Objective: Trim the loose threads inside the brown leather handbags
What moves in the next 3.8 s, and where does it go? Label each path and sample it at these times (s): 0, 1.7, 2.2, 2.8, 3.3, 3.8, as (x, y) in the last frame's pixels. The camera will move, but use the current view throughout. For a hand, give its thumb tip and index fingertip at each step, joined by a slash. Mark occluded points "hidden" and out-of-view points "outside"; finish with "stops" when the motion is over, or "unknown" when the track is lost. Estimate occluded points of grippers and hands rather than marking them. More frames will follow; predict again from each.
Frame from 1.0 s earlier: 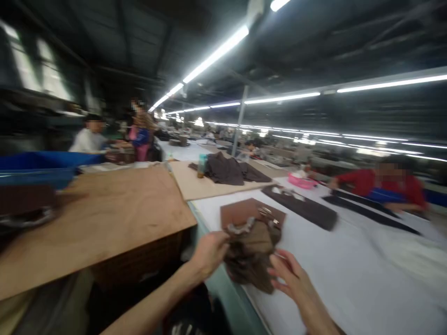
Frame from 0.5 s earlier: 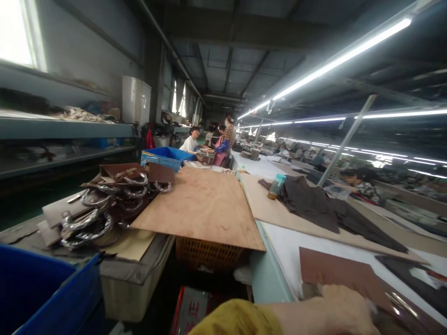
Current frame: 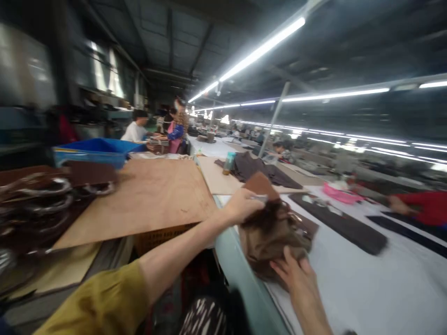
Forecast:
brown leather and canvas handbag: (271, 233) outside outside outside outside outside
right hand: (286, 250)/(287, 250) outside outside/(256, 332) outside/(227, 321) outside/(249, 326) outside

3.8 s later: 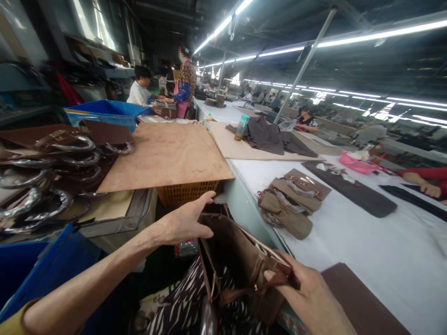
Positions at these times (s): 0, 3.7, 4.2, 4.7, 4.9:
brown leather and canvas handbag: (239, 265) hidden hidden (226, 254) (230, 260)

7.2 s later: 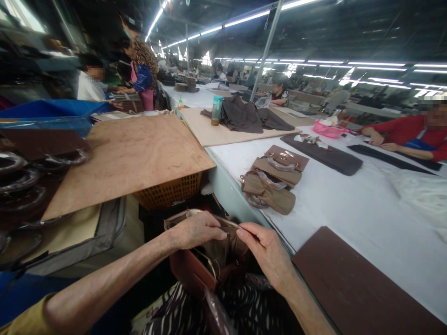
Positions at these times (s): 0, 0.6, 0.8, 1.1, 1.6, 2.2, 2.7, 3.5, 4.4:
brown leather and canvas handbag: (212, 260) (213, 260) (214, 258) (212, 258) (211, 259) (212, 259) (213, 259) (212, 258) (208, 271)
left hand: (226, 236)/(214, 245) (215, 220)/(212, 225) (213, 221)/(213, 226) (210, 221)/(212, 225) (210, 223)/(211, 226) (211, 225)/(211, 230) (210, 223)/(211, 227) (205, 223)/(208, 224) (164, 240)/(188, 223)
right hand: (240, 230)/(242, 243) (241, 233)/(236, 239) (238, 237)/(234, 236) (241, 236)/(237, 243) (236, 237)/(234, 234) (235, 233)/(233, 240) (235, 233)/(235, 241) (236, 234)/(236, 244) (226, 238)/(234, 250)

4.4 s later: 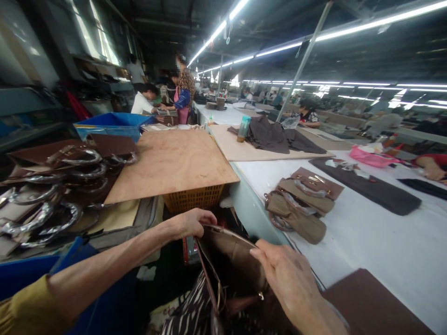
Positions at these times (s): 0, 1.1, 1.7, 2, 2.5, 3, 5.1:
brown leather and canvas handbag: (235, 274) (238, 300) (235, 298) (235, 298) (231, 294) (229, 297) hidden
left hand: (199, 237)/(218, 227) (209, 250)/(233, 255) (212, 251)/(233, 248) (212, 251)/(231, 243) unknown
right hand: (254, 248)/(260, 262) (253, 261)/(259, 275) (239, 252)/(244, 266) (237, 251)/(243, 265) (233, 253)/(224, 244) (226, 248)/(219, 251) unknown

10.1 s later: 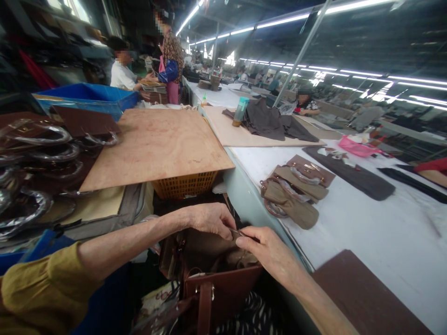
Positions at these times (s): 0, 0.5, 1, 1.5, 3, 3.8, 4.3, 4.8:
brown leather and canvas handbag: (213, 274) (212, 275) (216, 274) (217, 273) (226, 283) (220, 283) (223, 291) (223, 296)
left hand: (230, 240)/(235, 241) (233, 241)/(238, 243) (224, 252)/(227, 238) (214, 226)/(214, 231) (226, 245)/(227, 251) (209, 233)/(203, 241) (211, 241)/(203, 251) (213, 246)/(204, 256)
right hand: (238, 241)/(242, 251) (243, 238)/(253, 255) (241, 238)/(242, 250) (237, 238)/(246, 251) (237, 248)/(243, 257) (236, 245)/(247, 257) (231, 246)/(243, 265) (231, 248)/(244, 267)

